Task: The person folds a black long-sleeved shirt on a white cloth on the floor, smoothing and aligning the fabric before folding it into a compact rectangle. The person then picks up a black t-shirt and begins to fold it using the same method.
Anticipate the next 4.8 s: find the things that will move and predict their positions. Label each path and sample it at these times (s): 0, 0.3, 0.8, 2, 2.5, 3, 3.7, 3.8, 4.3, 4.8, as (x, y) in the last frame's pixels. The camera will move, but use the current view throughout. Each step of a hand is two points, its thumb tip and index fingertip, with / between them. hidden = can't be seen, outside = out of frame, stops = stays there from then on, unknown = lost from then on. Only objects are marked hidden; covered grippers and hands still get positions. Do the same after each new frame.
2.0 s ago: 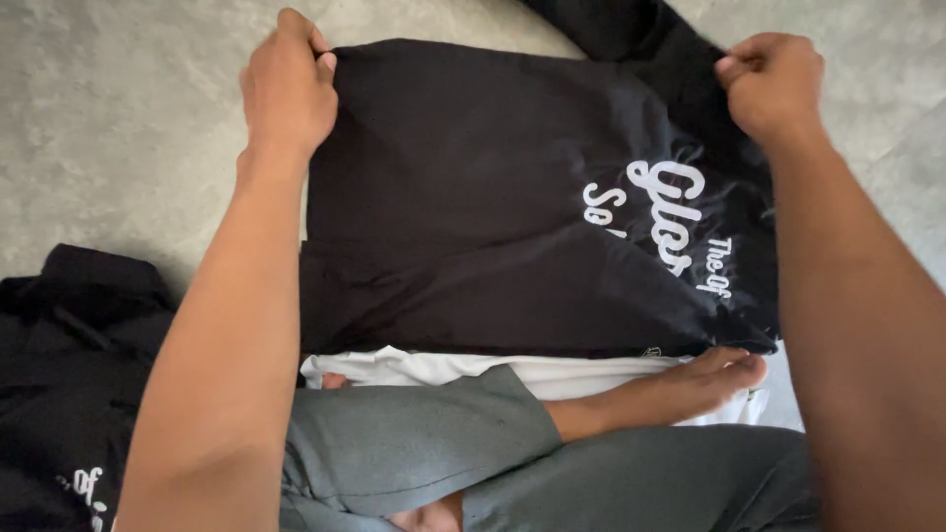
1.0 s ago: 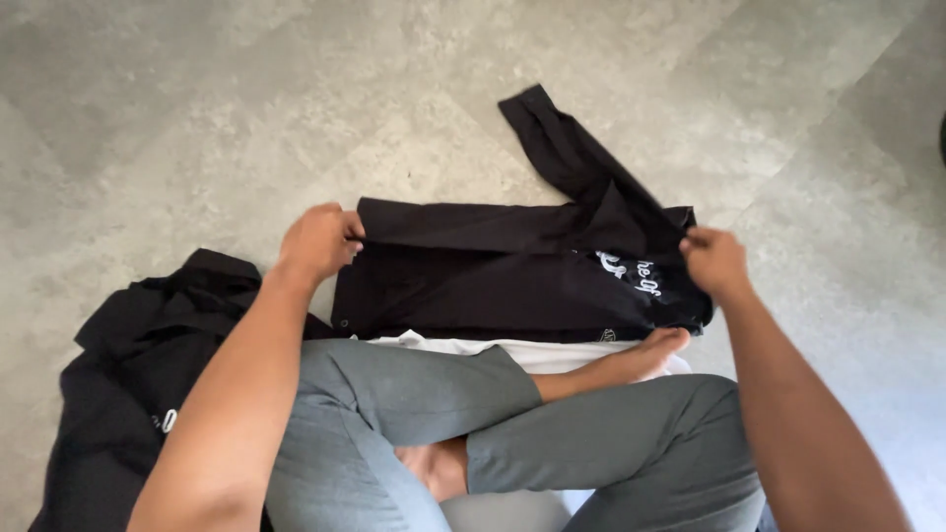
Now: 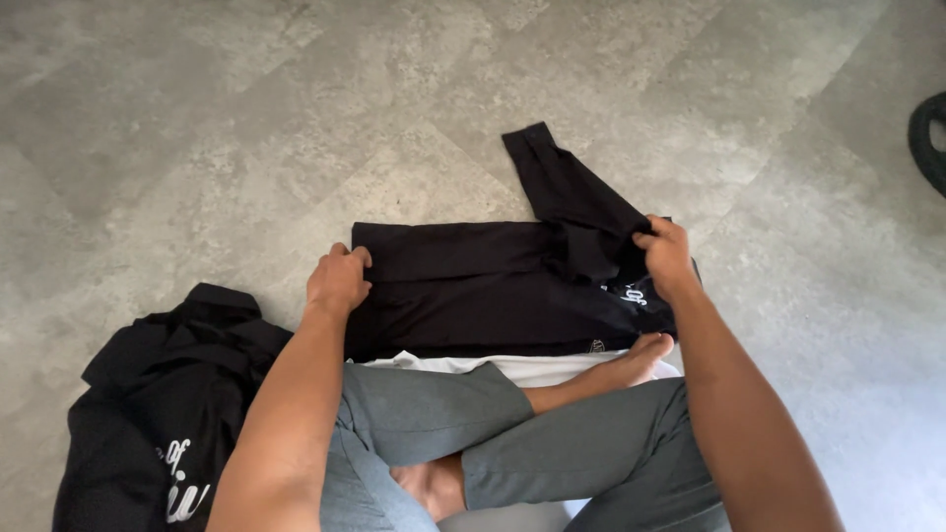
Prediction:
left hand: (367, 288)/(364, 264) (366, 278)/(366, 272) (365, 277)/(364, 272) (359, 271)/(355, 270) (350, 258)/(350, 256) (351, 286)/(352, 283) (365, 246)/(338, 236) (363, 239)/(342, 230) (361, 236)/(362, 217) (365, 229)/(352, 214)
right hand: (635, 238)/(628, 230) (607, 231)/(603, 244) (600, 306)/(547, 284) (626, 262)/(629, 245) (663, 277)/(646, 258) (658, 302)/(650, 304) (643, 241)/(643, 228) (644, 234)/(645, 226) (666, 274)/(658, 267) (678, 271)/(660, 257)

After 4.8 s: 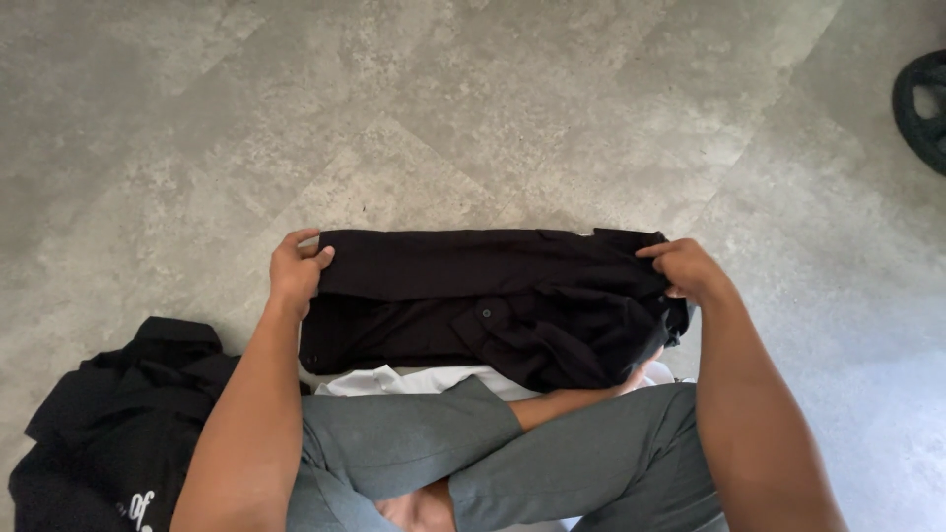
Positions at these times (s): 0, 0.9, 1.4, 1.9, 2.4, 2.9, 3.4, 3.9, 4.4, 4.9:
left hand: (329, 250)/(314, 233) (327, 264)/(340, 246) (308, 280)/(327, 263) (370, 255)/(351, 225) (389, 272)/(374, 236) (386, 270)/(368, 233) (388, 270)/(369, 231) (487, 304)/(480, 245) (452, 280)/(442, 241) (330, 270)/(311, 242)
right hand: (666, 271)/(646, 255) (633, 280)/(629, 255) (628, 284)/(637, 237) (547, 250)/(568, 207) (507, 279)/(527, 238) (562, 254)/(596, 223) (487, 276)/(504, 231) (472, 296)/(484, 243) (471, 302)/(485, 242) (470, 304)/(484, 244)

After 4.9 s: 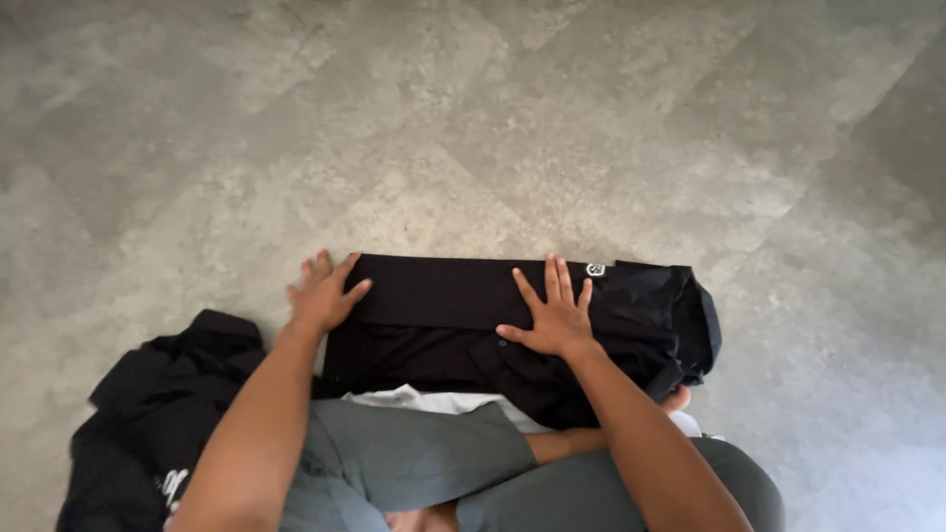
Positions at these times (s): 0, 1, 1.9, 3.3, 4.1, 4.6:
left hand: (367, 282)/(354, 254) (495, 365)/(490, 316) (375, 313)/(372, 300) (344, 300)/(340, 287) (328, 302)/(326, 284) (357, 299)/(335, 276)
right hand: (496, 330)/(516, 272) (636, 380)/(643, 350) (612, 336)/(618, 311) (641, 294)/(644, 296) (564, 317)/(619, 286) (575, 316)/(633, 296)

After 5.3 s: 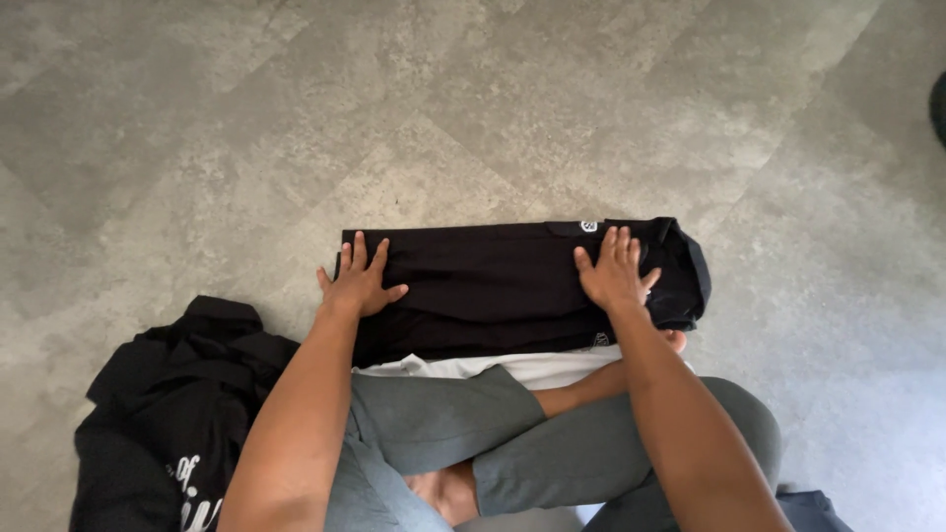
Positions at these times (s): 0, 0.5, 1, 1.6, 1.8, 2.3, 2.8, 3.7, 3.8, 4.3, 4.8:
black long-sleeved shirt with white lettering: (520, 291) (525, 291) (518, 288) (566, 280) (565, 280) (566, 277) (566, 273) (569, 273) (568, 273) (570, 277) (562, 281)
left hand: (404, 289)/(382, 244) (401, 286)/(381, 244) (350, 256)/(325, 249) (406, 294)/(381, 280) (391, 293)/(376, 276) (375, 277)/(381, 268) (370, 256)/(377, 247) (416, 280)/(393, 249) (416, 277)/(392, 243) (417, 285)/(396, 245) (401, 291)/(389, 259)
right hand: (579, 247)/(613, 230) (606, 234)/(646, 226) (525, 289)/(561, 256) (559, 253)/(595, 235) (487, 312)/(506, 268) (494, 314)/(500, 268) (483, 312)/(478, 276) (469, 333)/(466, 293) (468, 332)/(466, 292) (468, 331)/(466, 294) (465, 342)/(461, 286)

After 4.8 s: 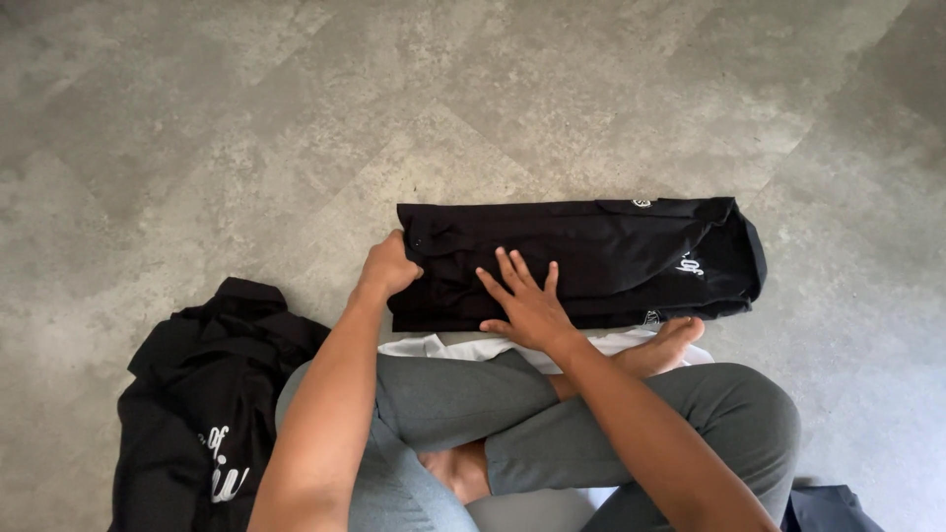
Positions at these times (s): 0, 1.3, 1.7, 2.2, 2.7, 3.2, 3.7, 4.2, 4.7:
black long-sleeved shirt with white lettering: (576, 266) (604, 257) stops
left hand: (417, 275)/(406, 244) (498, 255)/(477, 225) (492, 241)/(483, 233) (486, 274)/(487, 258) (488, 266)/(483, 261) (496, 267)/(491, 230) (504, 250)/(482, 215) (525, 250)/(513, 216) (461, 213)/(470, 199)
right hand: (479, 324)/(476, 270) (480, 240)/(485, 247) (501, 263)/(519, 256) (513, 253)/(533, 247) (519, 259)/(520, 258) (511, 265)/(530, 261) (511, 262)/(536, 257) (508, 272)/(510, 277) (501, 260)/(510, 257)

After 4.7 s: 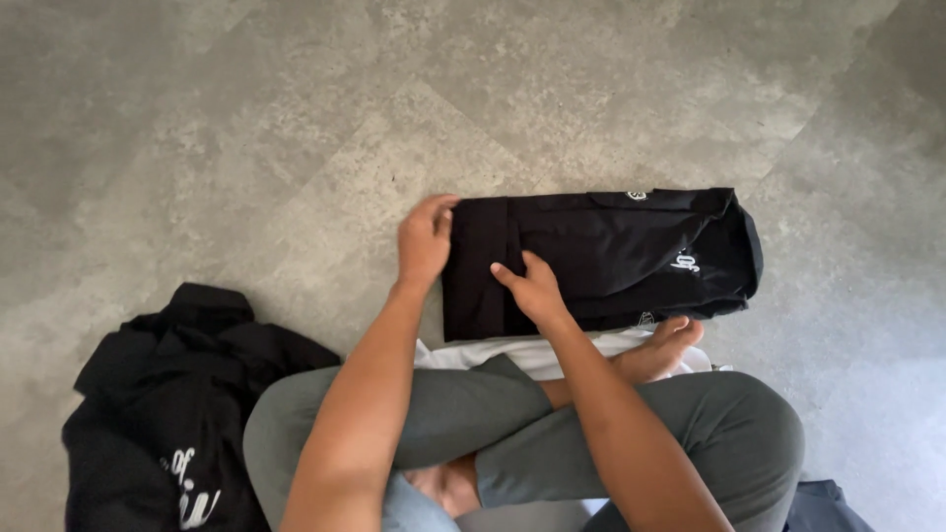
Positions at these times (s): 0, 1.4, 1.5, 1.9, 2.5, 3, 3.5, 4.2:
black long-sleeved shirt with white lettering: (599, 262) (608, 267) (607, 266) (596, 268) (611, 272) (604, 271) (574, 276) (566, 281)
left hand: (446, 211)/(457, 195) (476, 275)/(447, 261) (476, 273)/(449, 260) (466, 263)/(436, 255) (504, 255)/(487, 262) (479, 251)/(487, 255) (471, 248)/(448, 244) (480, 236)/(475, 241)
right hand: (492, 263)/(500, 257) (516, 300)/(523, 276) (514, 297)/(523, 275) (516, 293)/(518, 272) (508, 278)/(506, 258) (501, 279)/(507, 256) (521, 281)/(528, 257) (526, 285)/(514, 268)

